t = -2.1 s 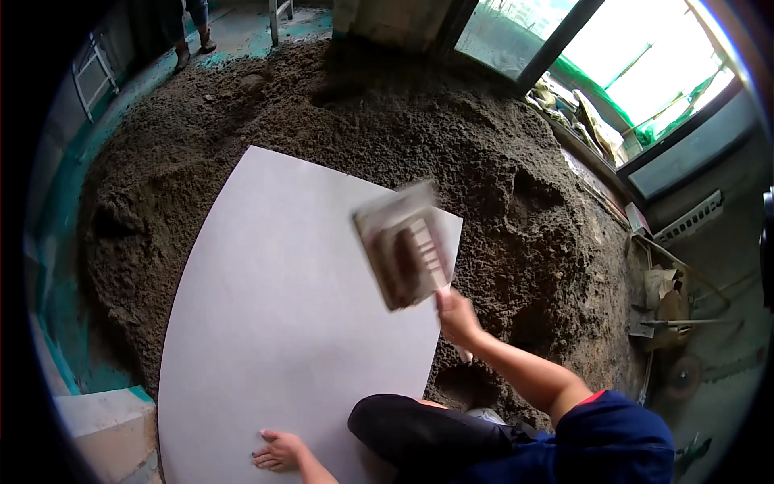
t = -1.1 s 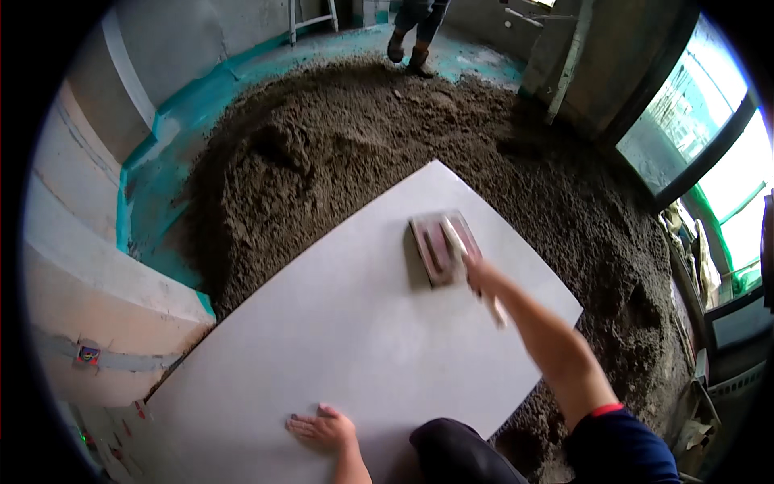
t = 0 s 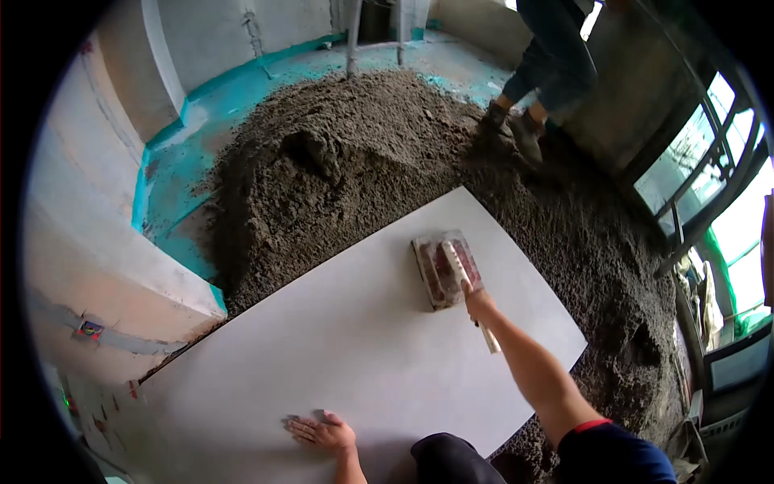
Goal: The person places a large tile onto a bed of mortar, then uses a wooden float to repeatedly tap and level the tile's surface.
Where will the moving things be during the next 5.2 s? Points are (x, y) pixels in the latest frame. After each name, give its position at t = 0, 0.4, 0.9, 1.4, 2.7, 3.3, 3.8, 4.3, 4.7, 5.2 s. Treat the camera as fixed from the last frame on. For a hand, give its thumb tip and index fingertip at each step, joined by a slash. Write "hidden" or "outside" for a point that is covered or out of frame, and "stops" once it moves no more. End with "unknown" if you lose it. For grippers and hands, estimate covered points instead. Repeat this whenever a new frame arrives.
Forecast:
rectangular tile tapping float with pale handle: (447, 270) (463, 325) (509, 347) (482, 349) (320, 353) (227, 404) (191, 420) (190, 425) (236, 453) (138, 419)
left hand: (323, 413)/(292, 418) (324, 412)/(294, 417) (320, 411)/(292, 415) (322, 411)/(296, 414) (263, 443)/(238, 445) outside outside unknown
right hand: (465, 283)/(469, 310) (495, 337)/(497, 361) (532, 362)/(528, 388) (503, 365)/(502, 385) (346, 357)/(368, 370) (241, 408)/(264, 417) (197, 420)/(218, 429) (201, 430)/(221, 432) (251, 455)/(273, 461) (212, 469)/(216, 454)

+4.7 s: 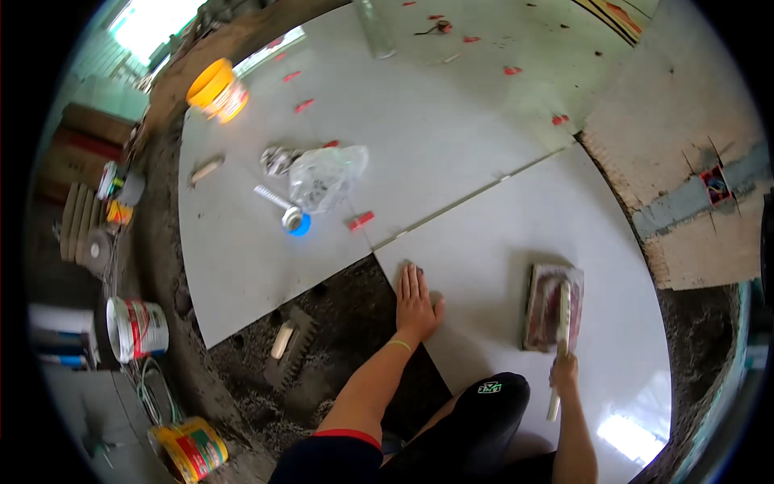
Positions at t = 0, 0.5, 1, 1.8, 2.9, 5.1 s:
rectangular tile tapping float with pale handle: (554, 309) (659, 256) (582, 220) (528, 288) (571, 418) (569, 394)
left hand: (444, 292)/(422, 264) (441, 298)/(415, 274) (438, 297)/(410, 276) (456, 280)/(435, 251) (451, 272)/(431, 246) (447, 297)/(421, 273)
right hand: (564, 337)/(556, 358) (618, 352)/(617, 346) (584, 319)/(575, 336) (543, 319)/(538, 343) (563, 439)/(545, 450) (577, 442)/(570, 442)

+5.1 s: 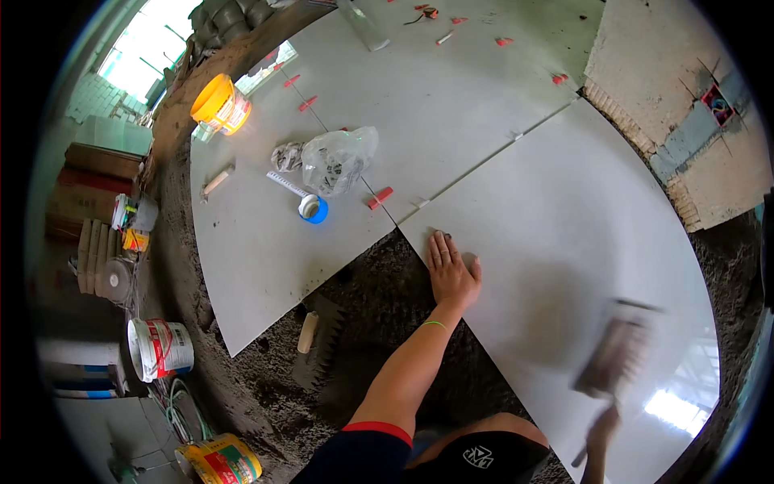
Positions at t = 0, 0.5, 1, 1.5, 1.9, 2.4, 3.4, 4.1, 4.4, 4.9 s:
rectangular tile tapping float with pale handle: (617, 351) (600, 264) (591, 201) (578, 296) hidden (610, 208) (740, 337) (659, 303) (640, 244) (608, 182)
left hand: (475, 259)/(446, 237) (461, 256)/(432, 241) (459, 257)/(434, 241) (481, 237)/(454, 213) (489, 203)/(460, 182) (487, 200)/(462, 181) (472, 196)/(451, 177) (486, 203)/(460, 182) stops
right hand: (633, 403)/(625, 406) (612, 328)/(600, 339) (602, 282)/(590, 299) (596, 324)/(588, 351) unknown

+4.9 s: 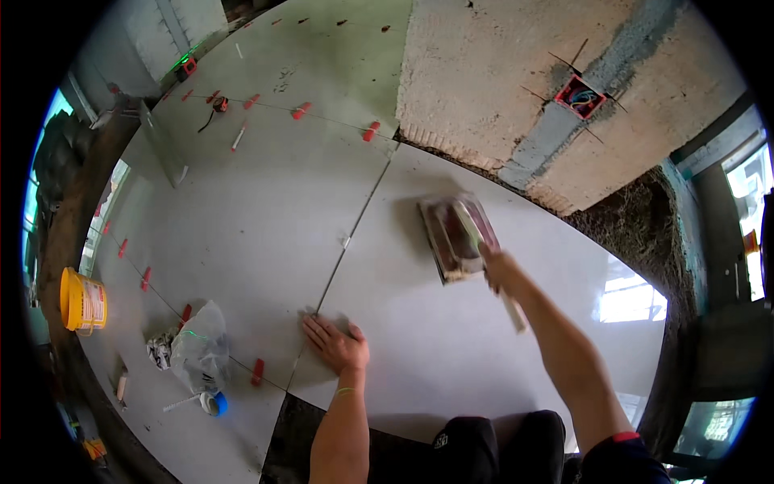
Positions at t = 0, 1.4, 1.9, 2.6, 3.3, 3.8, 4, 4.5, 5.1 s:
rectangular tile tapping float with pale handle: (458, 238) (504, 163) (483, 206) (456, 274) (486, 213) (478, 255) (467, 274) (721, 328) (580, 310)
left hand: (348, 325)/(314, 319) (347, 321)/(314, 314) (347, 321)/(314, 313) (348, 319)/(315, 311) (347, 321)/(313, 313) (346, 319)/(313, 312) (345, 317)/(312, 309) (362, 347)/(333, 331) (360, 378)/(327, 366)
right hand: (486, 246)/(490, 271) (556, 261)/(545, 277) (546, 278)/(536, 303) (504, 311)/(503, 323) (548, 238)/(546, 270) (503, 272)/(503, 299) (497, 291)/(499, 318) (692, 396)/(676, 396) (600, 398)/(583, 400)

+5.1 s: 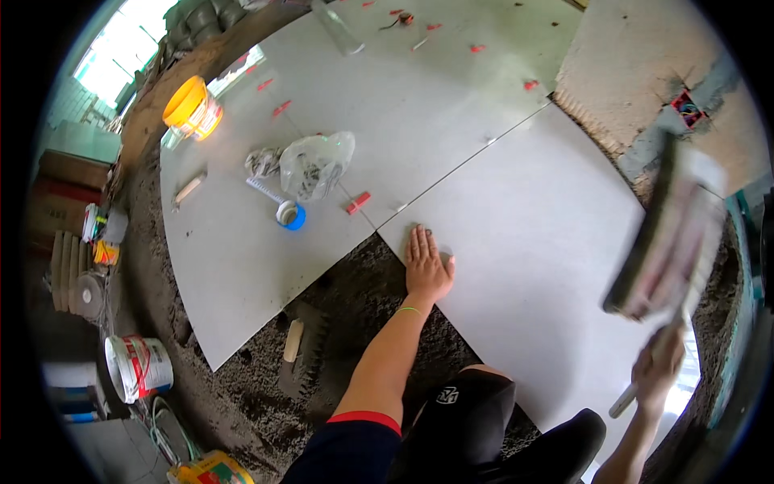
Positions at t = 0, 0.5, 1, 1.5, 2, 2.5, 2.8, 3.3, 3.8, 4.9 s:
rectangular tile tapping float with pale handle: (668, 230) (538, 230) (512, 241) (533, 236) (595, 250) (636, 434) (630, 401) (610, 337) hidden hidden
left hand: (449, 255)/(426, 230) (447, 252)/(422, 229) (442, 249)/(418, 228) (443, 249)/(419, 227) (442, 248)/(418, 226) (458, 221)/(428, 198) (459, 216)/(437, 190) (531, 266)/(510, 239) (615, 324)/(608, 301) (610, 323)/(611, 302)
right hand: (667, 335)/(647, 342) (596, 295)/(587, 321) (569, 289)/(568, 315) (578, 263)/(579, 291) (613, 281)/(612, 302) (630, 446)/(623, 448) (616, 462)/(603, 468) (604, 369)/(595, 380) unknown

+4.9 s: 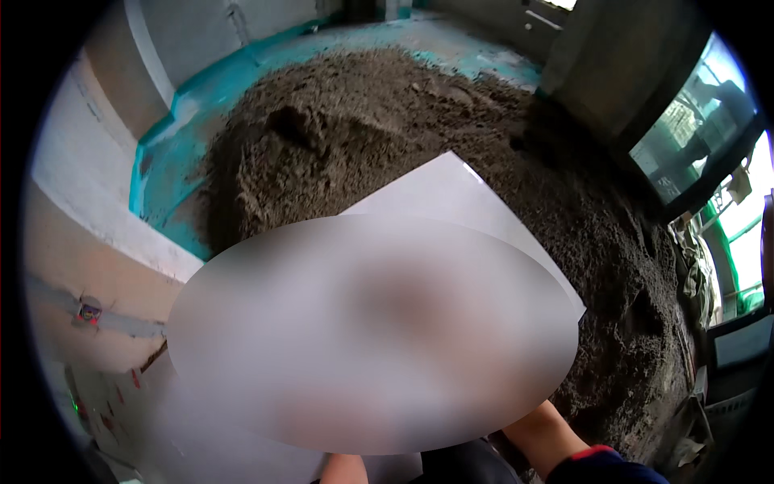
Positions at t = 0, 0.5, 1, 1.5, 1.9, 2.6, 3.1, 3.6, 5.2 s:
rectangular tile tapping float with pale handle: hidden (620, 226) (473, 335) (353, 322) (303, 341) (193, 310) (198, 416) (121, 397) (230, 451)
left hand: (319, 399)/(295, 402) (313, 397)/(286, 406) (315, 401)/(290, 407) (327, 398)/(298, 403) (279, 410)/(252, 414) (217, 464)/(203, 473) (213, 463)/(200, 473) (214, 462)/(201, 470) outside
right hand: (436, 308)/(440, 317) (620, 315)/(594, 343) (506, 374)/(504, 388) (380, 337)/(395, 348) (324, 347)/(349, 359) (252, 380)/(284, 369) (207, 416)/(229, 417) (155, 420)/(177, 425) (241, 448)/(263, 451)

